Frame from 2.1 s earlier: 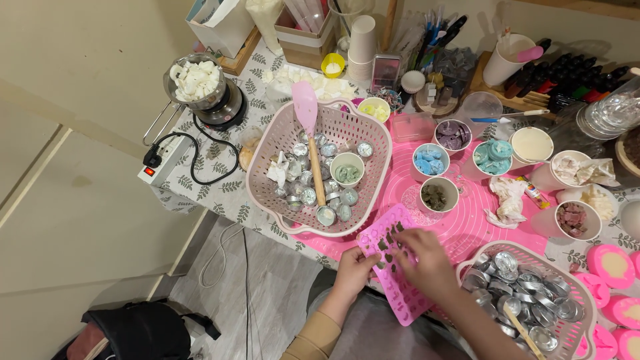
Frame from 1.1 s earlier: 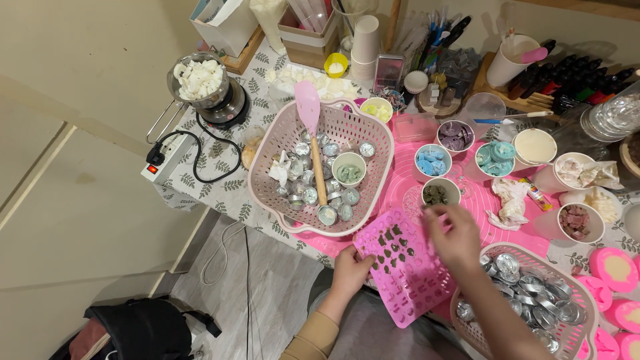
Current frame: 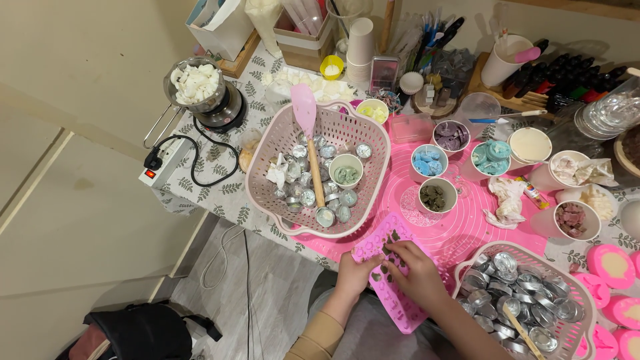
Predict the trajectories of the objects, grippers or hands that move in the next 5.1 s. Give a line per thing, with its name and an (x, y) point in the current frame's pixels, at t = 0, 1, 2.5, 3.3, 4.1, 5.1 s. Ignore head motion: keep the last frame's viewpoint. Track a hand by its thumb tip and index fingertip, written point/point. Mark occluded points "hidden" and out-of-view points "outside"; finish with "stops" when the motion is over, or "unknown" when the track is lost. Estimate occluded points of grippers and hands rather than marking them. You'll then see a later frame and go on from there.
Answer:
pink silicone mold: (396, 274) (400, 274) (416, 265) (414, 280) (421, 278) (421, 276)
small dark green wax piece: hidden hidden (410, 245) (396, 230) hidden hidden
small dark green wax piece: hidden hidden hidden (422, 248) (428, 243) (433, 207)
left hand: (381, 257)/(381, 251) (377, 254)/(379, 252) (399, 258)/(386, 225) (398, 236)/(398, 231) (430, 227)/(423, 212) (436, 213)/(429, 208)
right hand: (385, 265)/(388, 246) (421, 222)/(421, 217) (422, 249)/(416, 252) (427, 246)/(420, 250) (438, 246)/(429, 255) (446, 248)/(434, 256)

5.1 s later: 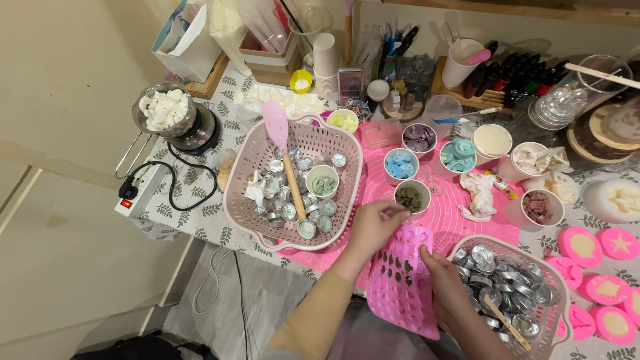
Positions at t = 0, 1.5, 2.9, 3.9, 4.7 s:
pink silicone mold: (403, 278) (399, 276) (398, 273) (406, 279) (417, 268)
left hand: (409, 216)/(403, 211) (397, 273)/(390, 253) (393, 206)/(388, 197) (397, 263)/(395, 246) (408, 206)/(399, 195)
right hand: (424, 248)/(413, 257) (406, 264)/(401, 270) (403, 261)/(399, 261) (411, 261)/(403, 260) (438, 259)/(424, 264)

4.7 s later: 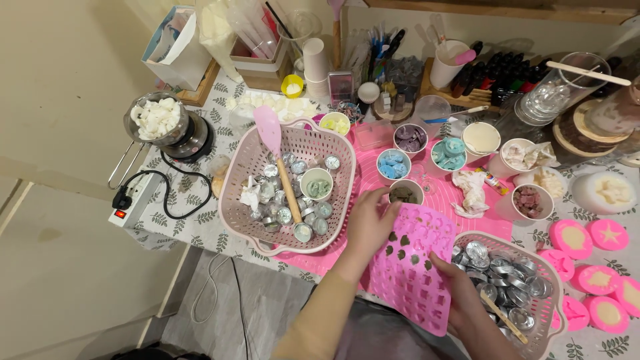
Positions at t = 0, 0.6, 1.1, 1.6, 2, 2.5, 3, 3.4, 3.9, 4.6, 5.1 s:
pink silicone mold: (413, 266) (397, 261) (384, 281) (378, 288) (380, 263) (379, 248) (374, 284) (371, 294) (382, 255) (368, 274) (366, 293)
small dark green wax piece: hidden (391, 246) (390, 256) (386, 258) (406, 227) hidden hidden hidden hidden hidden hidden
small dark green wax piece: hidden (377, 245) (377, 252) (372, 254) (367, 248) (370, 246) (371, 254) (374, 259) (414, 206) hidden hidden
small dark green wax piece: hidden (364, 243) (364, 249) (360, 251) (354, 248) (358, 248) (359, 246) (360, 245) (361, 243) (363, 253) (367, 257)
left hand: (401, 205)/(392, 194) (382, 262)/(385, 252) (381, 264)/(384, 258) (375, 264)/(379, 259) (373, 258)/(376, 251) (369, 261)/(373, 256) (373, 267)/(374, 264) (372, 269)/(373, 267) (368, 258)/(371, 256) (362, 258)/(359, 267) (363, 269)/(364, 268)
right hand: (433, 256)/(420, 262) (421, 253)/(447, 223) (389, 271)/(393, 252) (382, 269)/(385, 252) (401, 236)/(403, 226) (385, 250)/(385, 227) (376, 272)/(376, 251) (378, 267)/(378, 250) (410, 209)/(411, 205) (364, 264)/(362, 241) (366, 266)/(366, 247)

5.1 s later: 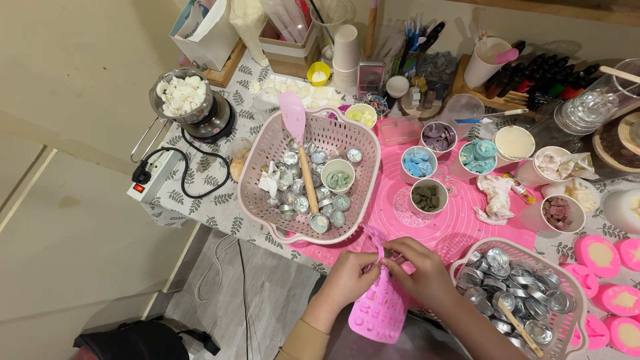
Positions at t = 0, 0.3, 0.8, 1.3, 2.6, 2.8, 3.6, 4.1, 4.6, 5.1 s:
pink silicone mold: (381, 290) (382, 288) (385, 260) (392, 272) (390, 266) (384, 261) (386, 279) stops
left hand: (379, 265)/(380, 264) (382, 264)/(380, 267) (373, 253)/(370, 247) (381, 272)/(387, 266) (384, 264)/(385, 262) (378, 261)/(378, 256) (386, 273)/(388, 269) (385, 275)/(388, 271) (385, 276)/(387, 273) (380, 272)/(382, 270)
right hand: (383, 263)/(385, 244) (390, 259)/(389, 243) (429, 203)/(432, 193) (390, 277)/(392, 256) (410, 243)/(410, 232) (428, 204)/(430, 194) (395, 278)/(396, 259) (394, 282)/(395, 262) (397, 271)/(396, 257) (391, 279)/(392, 263)

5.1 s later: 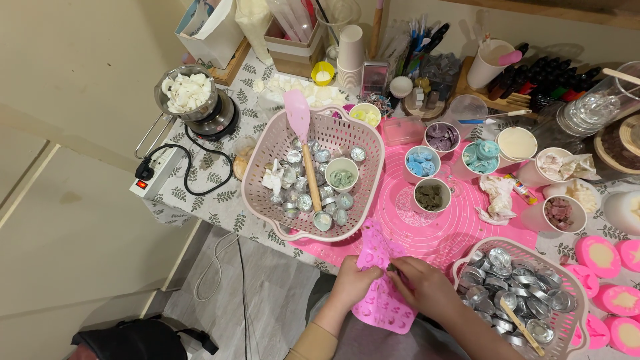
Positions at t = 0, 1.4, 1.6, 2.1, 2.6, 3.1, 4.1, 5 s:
pink silicone mold: (382, 280) (391, 270) (394, 266) (405, 264) (404, 269) (409, 267) (412, 274) (410, 272)
small dark green wax piece: hidden (394, 259) (399, 264) (410, 267) (413, 270) (410, 263) (401, 259) hidden
small dark green wax piece: hidden (407, 258) (412, 264) (425, 268) (426, 270) (425, 263) (415, 262) (413, 265)
left hand: (379, 271)/(381, 268) (373, 266)/(376, 253) (378, 273)/(380, 259) (383, 274)/(384, 259) (387, 255)/(388, 242) (387, 252)/(362, 215) (405, 268)/(402, 254) (425, 194)/(426, 189)
right hand: (390, 278)/(391, 261) (408, 260)/(417, 252) (409, 270)/(407, 273) (421, 274)/(415, 273) (424, 276)/(415, 270) (422, 269)/(414, 266) (414, 266)/(407, 267) (419, 272)/(416, 279)

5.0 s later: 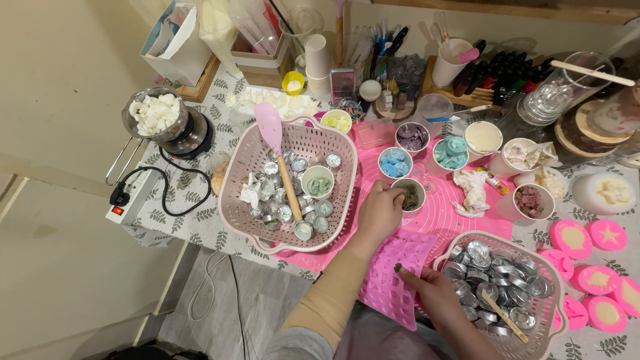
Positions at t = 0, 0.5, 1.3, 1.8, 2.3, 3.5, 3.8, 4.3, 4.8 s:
pink silicone mold: (396, 274) (395, 272) (399, 271) (389, 270) (387, 262) (377, 261) (375, 254) (381, 254) (388, 255)
flat wooden stick: (505, 317) (505, 317) (505, 317) (505, 317) (505, 317) (505, 317) (505, 317) (505, 317) (520, 313)
left hand: (403, 196)/(404, 191) (397, 203)/(392, 190) (398, 270)/(395, 255) (388, 226)/(386, 218) (401, 183)/(400, 174) (342, 228)/(336, 217) (351, 249)/(325, 221) (355, 263)/(346, 236) (358, 224)/(351, 201)
right hand: (404, 273)/(402, 280) (408, 268)/(402, 271) (407, 265)/(398, 266) (406, 260)/(398, 266) (398, 271)/(398, 252) (384, 244)/(374, 238) (387, 236)/(387, 219) (502, 282)/(502, 277) (513, 317)/(521, 314)

